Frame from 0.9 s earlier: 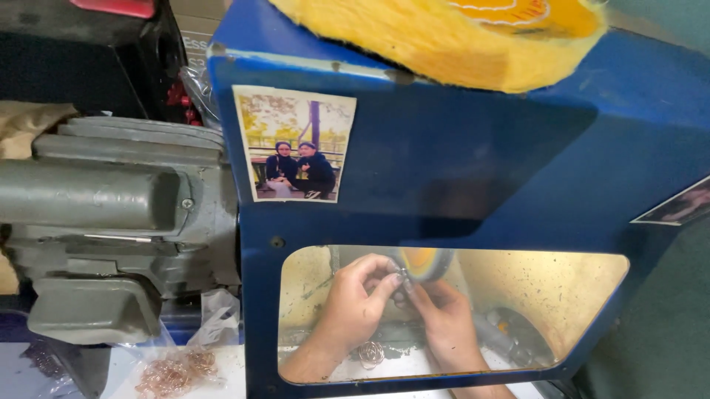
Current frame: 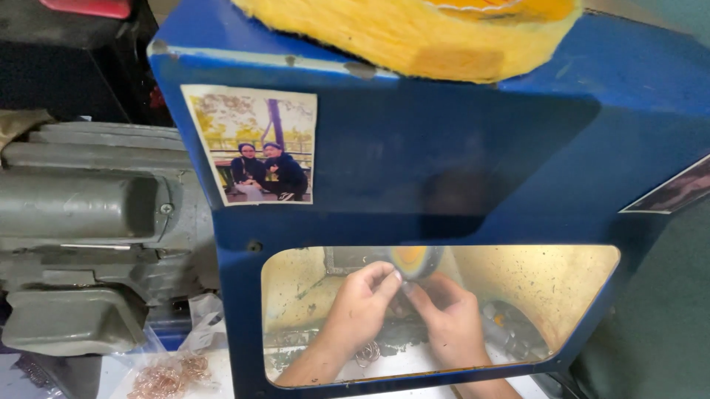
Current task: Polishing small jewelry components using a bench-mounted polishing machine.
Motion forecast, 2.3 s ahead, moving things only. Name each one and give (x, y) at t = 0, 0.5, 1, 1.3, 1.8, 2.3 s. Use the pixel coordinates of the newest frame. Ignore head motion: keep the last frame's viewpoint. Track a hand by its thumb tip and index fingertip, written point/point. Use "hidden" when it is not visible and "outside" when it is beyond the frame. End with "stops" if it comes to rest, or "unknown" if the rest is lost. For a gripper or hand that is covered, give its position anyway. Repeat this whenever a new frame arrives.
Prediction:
left hand: (398, 274)/(408, 285) (404, 278)/(413, 289) (396, 287)/(396, 286) (395, 274)/(402, 274) (387, 286)/(391, 278) (398, 285)/(398, 276)
right hand: (405, 284)/(405, 299) (413, 288)/(411, 293) (414, 289)/(408, 283) (409, 282)/(399, 284) (408, 294)/(403, 285) (402, 289)/(394, 287)

